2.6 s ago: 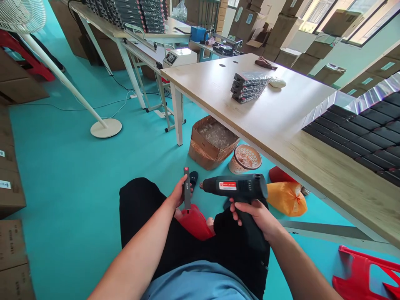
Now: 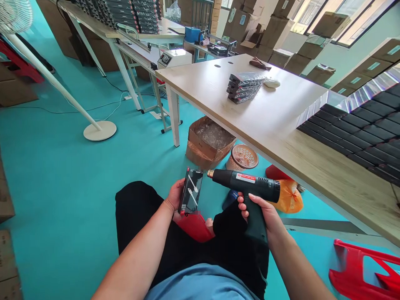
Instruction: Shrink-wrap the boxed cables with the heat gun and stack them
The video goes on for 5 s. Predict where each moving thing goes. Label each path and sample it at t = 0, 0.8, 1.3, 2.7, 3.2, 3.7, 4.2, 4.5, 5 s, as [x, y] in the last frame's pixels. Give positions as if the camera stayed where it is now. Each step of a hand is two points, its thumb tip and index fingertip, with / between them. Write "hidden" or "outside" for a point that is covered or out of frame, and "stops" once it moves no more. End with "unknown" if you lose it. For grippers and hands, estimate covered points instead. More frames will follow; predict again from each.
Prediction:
black heat gun: [251, 190] [220, 206] [239, 171] [221, 212] [230, 196] [230, 176] [239, 181] [234, 193] [233, 207]
black boxed cable: [191, 192] [190, 189] [192, 191] [182, 182] [186, 182] [190, 192] [190, 188] stops
left hand: [186, 179]/[196, 181] [186, 179]/[195, 182] [186, 178]/[195, 182] [173, 173]/[186, 172] [177, 173]/[190, 173] [186, 177]/[196, 181] [184, 177]/[195, 180] [184, 176]/[195, 179] [181, 174]/[193, 176]
right hand: [247, 195]/[243, 193] [222, 223]/[226, 225] [229, 183]/[228, 182] [217, 230]/[221, 230] [219, 210]/[222, 219] [222, 190]/[220, 190] [231, 194]/[231, 194] [229, 210]/[231, 211] [228, 228]/[227, 225]

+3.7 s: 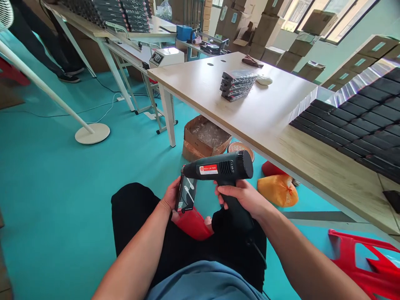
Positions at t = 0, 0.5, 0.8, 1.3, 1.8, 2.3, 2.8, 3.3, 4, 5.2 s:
black heat gun: [225, 173] [234, 177] [230, 190] [229, 204] [224, 198] [222, 196] [231, 191] [240, 195] [238, 201] [223, 190]
black boxed cable: [187, 191] [187, 187] [186, 186] [185, 185] [174, 179] [175, 180] [177, 180] [175, 180] [179, 183] hidden
left hand: [182, 176]/[193, 180] [181, 176]/[192, 179] [181, 175]/[192, 178] [177, 174]/[190, 175] [165, 174]/[176, 174] [167, 174]/[175, 174] [164, 175]/[174, 174] [171, 177]/[179, 172] [177, 184]/[177, 180] unknown
right hand: [218, 187]/[216, 188] [227, 191]/[228, 191] [226, 207]/[228, 208] [225, 224]/[224, 222] [221, 211]/[218, 214] [213, 211]/[214, 216] [224, 203]/[220, 203] [237, 205]/[230, 204] [233, 215]/[227, 211] [222, 208]/[225, 208]

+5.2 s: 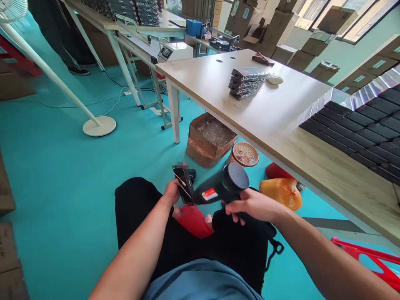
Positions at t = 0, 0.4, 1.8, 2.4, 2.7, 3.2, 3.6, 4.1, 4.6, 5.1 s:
black heat gun: [225, 189] [251, 205] [217, 193] [232, 168] [221, 182] [240, 173] [231, 197] [227, 207] [231, 214] [229, 180]
black boxed cable: hidden [177, 183] [187, 178] [186, 184] [184, 182] [187, 182] [184, 180] [182, 179] [184, 179] [186, 183]
right hand: [224, 207]/[227, 207] [250, 217]/[239, 215] [213, 211]/[216, 213] [221, 179]/[222, 180] [218, 196]/[218, 195] [226, 183]/[228, 183] [226, 216]/[227, 216] [223, 223]/[224, 225] [223, 232]/[225, 234] [218, 200]/[221, 203]

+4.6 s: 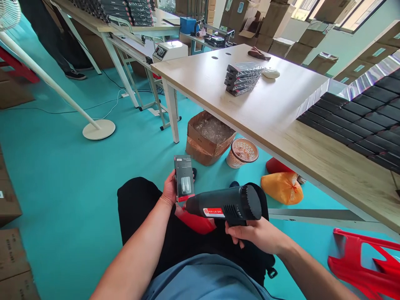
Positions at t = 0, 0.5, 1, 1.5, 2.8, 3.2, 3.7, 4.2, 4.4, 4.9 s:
black heat gun: [230, 208] [227, 175] [232, 160] [230, 160] [229, 184] [237, 187] [241, 190] [242, 198] [239, 196] [239, 178]
black boxed cable: [184, 178] [186, 181] [186, 182] [186, 181] [176, 176] [174, 178] [175, 177] [180, 179] [180, 179] [187, 188]
left hand: [176, 169]/[189, 169] [178, 171]/[190, 172] [180, 172]/[192, 172] [180, 172]/[192, 172] [166, 170]/[176, 167] [163, 174]/[171, 169] [171, 174]/[176, 169] [176, 178]/[178, 174] [176, 179]/[177, 174] [184, 183]/[188, 179]
right hand: [223, 226]/[225, 228] [217, 195]/[220, 198] [221, 174]/[222, 174] [221, 171]/[220, 171] [216, 199]/[215, 200] [230, 198]/[225, 197] [237, 198]/[231, 198] [235, 213]/[230, 210] [233, 212]/[228, 207] [234, 188]/[230, 187]

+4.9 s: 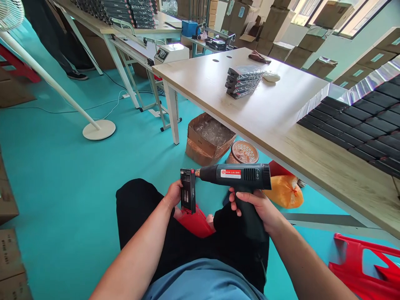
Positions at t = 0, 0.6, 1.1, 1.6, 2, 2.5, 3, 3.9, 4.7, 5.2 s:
black heat gun: [241, 182] [228, 205] [250, 197] [240, 186] [227, 185] [244, 186] [231, 186] [238, 185] [243, 179] [231, 183]
black boxed cable: [188, 190] [185, 185] [189, 181] [189, 182] [185, 181] [191, 179] [186, 179] [186, 179] [194, 179] [186, 178]
right hand: [236, 193]/[232, 191] [228, 225]/[228, 224] [244, 204]/[240, 204] [229, 201]/[228, 201] [222, 201]/[223, 202] [237, 198]/[234, 196] [225, 202]/[225, 202] [232, 196]/[230, 195] [229, 192]/[230, 192] [224, 199]/[224, 198]

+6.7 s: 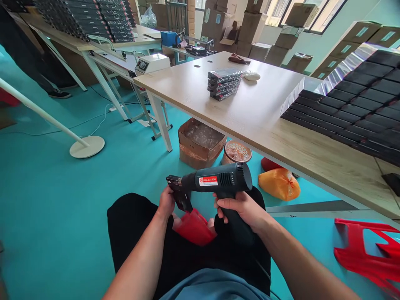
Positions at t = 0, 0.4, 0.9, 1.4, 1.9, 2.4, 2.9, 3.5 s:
black heat gun: [223, 183] [222, 216] [239, 186] [221, 172] [217, 173] [219, 208] [223, 196] [220, 185]
black boxed cable: [179, 192] [172, 197] [179, 198] [182, 199] [181, 198] [177, 193] [174, 193] [183, 196]
left hand: [175, 188]/[176, 185] [162, 180]/[175, 181] [174, 183]/[187, 183] [176, 182]/[188, 183] [177, 183]/[187, 183] [168, 180]/[180, 180] [161, 186]/[168, 185] [186, 194]/[185, 187]
right hand: [218, 201]/[216, 200] [221, 241]/[224, 241] [232, 195]/[228, 195] [212, 186]/[211, 185] [209, 187]/[210, 187] [225, 229]/[226, 227] [212, 218]/[216, 223] [215, 201]/[214, 198]

